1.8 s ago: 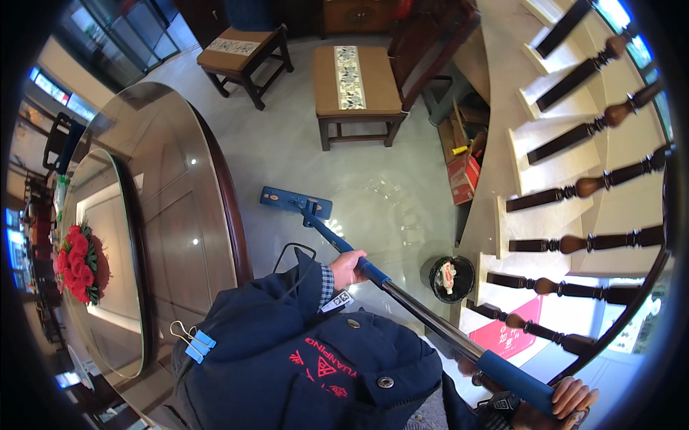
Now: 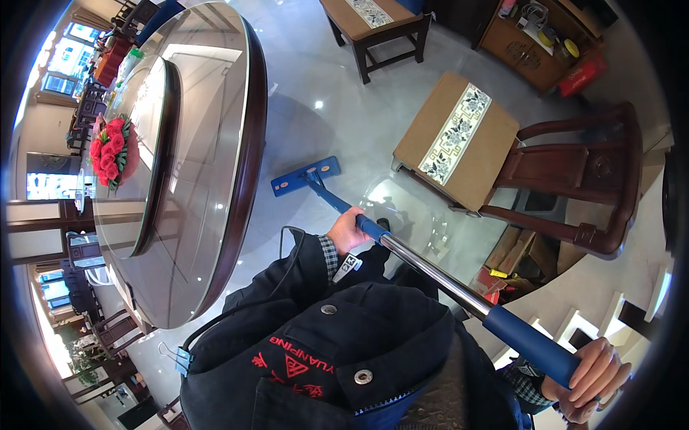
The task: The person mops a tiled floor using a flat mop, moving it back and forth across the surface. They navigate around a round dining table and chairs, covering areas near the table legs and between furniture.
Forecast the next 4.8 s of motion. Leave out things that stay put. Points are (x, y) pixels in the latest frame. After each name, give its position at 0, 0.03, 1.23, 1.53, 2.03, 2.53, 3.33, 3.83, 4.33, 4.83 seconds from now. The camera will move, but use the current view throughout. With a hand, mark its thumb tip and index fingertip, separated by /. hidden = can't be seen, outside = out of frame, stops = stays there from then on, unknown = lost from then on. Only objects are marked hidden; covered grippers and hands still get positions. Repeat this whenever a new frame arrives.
blue flat mop with steel handle: (415, 261) (415, 257) (432, 116) (397, 87) (364, 90) (348, 84) (379, 104) (391, 110) (463, 215) (408, 94)
left hand: (364, 210)/(364, 215) (364, 207)/(364, 212) (371, 122)/(372, 128) (345, 96)/(346, 103) (315, 92)/(315, 97) (311, 92)/(310, 96) (336, 105)/(337, 110) (350, 122)/(354, 128) (401, 186)/(404, 193) (369, 103)/(370, 107)

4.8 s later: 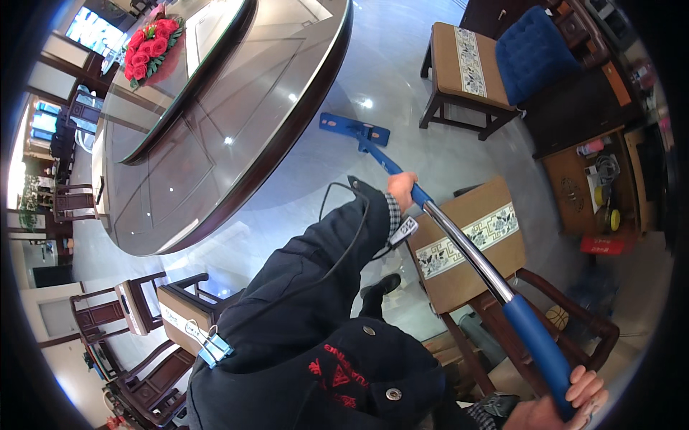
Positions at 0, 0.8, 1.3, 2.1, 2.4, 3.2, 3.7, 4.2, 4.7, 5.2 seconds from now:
blue flat mop with steel handle: (454, 232) (416, 301) (432, 296) (383, 218) (390, 252) (377, 230) (385, 228) (425, 211) (394, 230) (405, 361)
left hand: (415, 175)/(413, 178) (370, 246)/(373, 250) (381, 240)/(381, 242) (373, 173)/(372, 174) (378, 199)/(379, 202) (376, 184)/(375, 185) (376, 178)/(376, 180) (396, 155)/(399, 164) (378, 174)/(377, 176) (371, 311)/(372, 313)

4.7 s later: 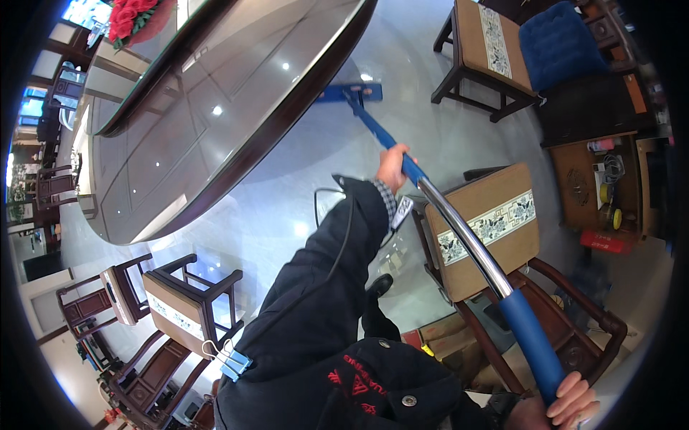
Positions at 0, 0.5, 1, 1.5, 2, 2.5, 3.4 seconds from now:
blue flat mop with steel handle: (452, 217) (434, 360) (394, 339) (361, 306) (337, 291) (309, 259) (301, 286)
left hand: (406, 147)/(404, 149) (401, 308)/(400, 309) (354, 233)/(350, 236) (332, 198)/(329, 201) (318, 199)/(313, 200) (287, 193)/(287, 195) (285, 226)/(284, 227)

